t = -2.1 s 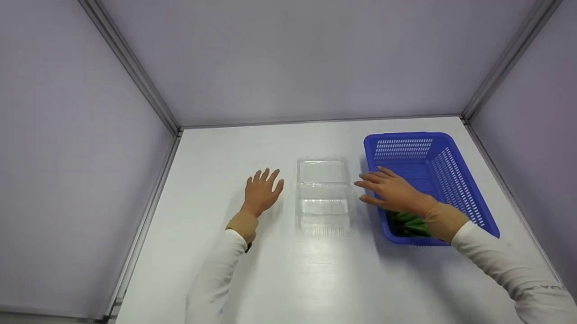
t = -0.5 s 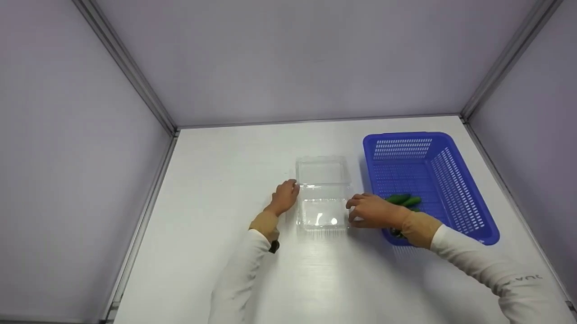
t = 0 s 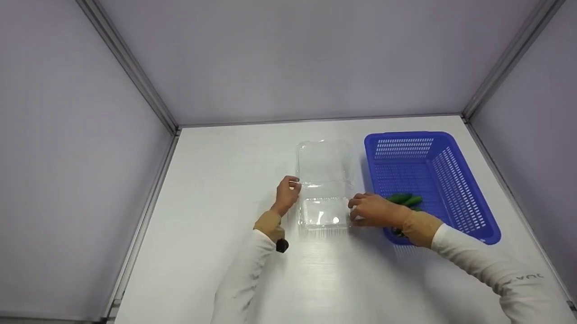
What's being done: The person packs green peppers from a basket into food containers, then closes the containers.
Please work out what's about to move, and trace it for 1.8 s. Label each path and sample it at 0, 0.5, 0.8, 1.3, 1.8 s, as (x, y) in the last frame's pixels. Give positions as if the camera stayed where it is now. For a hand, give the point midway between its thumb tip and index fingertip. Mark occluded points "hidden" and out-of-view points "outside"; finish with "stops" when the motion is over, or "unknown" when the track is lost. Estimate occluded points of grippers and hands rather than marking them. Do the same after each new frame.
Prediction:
right hand: (353, 220) (352, 220) (351, 218) (361, 199) (388, 193)

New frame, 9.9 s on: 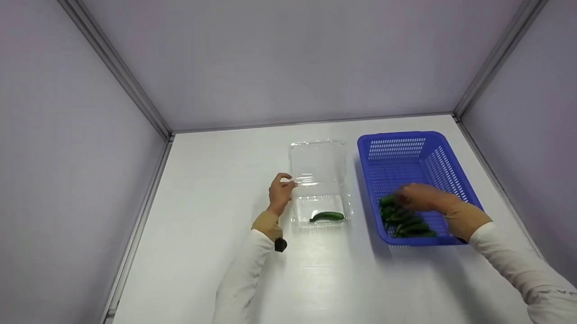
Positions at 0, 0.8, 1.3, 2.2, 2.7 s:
green pepper: hidden (400, 215) (399, 215) (397, 200) (395, 191)
right hand: (397, 203) (405, 213) (407, 215) (396, 204) (391, 193)

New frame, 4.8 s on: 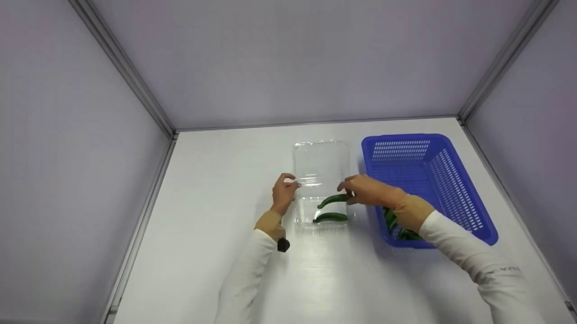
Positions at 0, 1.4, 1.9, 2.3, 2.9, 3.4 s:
green pepper: (334, 199) (329, 208) stops
right hand: (343, 198) (337, 204) (338, 206) (339, 206) (352, 192) (373, 187)

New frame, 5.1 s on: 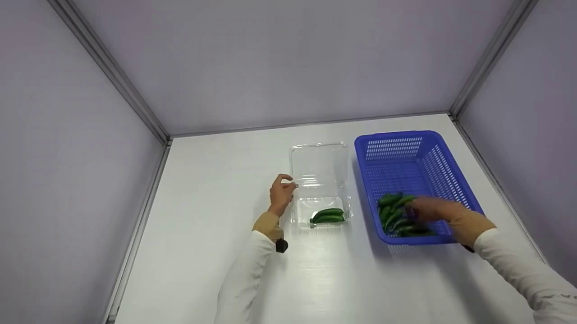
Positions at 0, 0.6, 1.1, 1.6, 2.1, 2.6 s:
green pepper: (406, 221) (405, 221) (402, 218) (398, 203) (393, 194) hidden
right hand: (408, 220) (409, 217) (408, 213) (408, 202) (403, 192) unknown

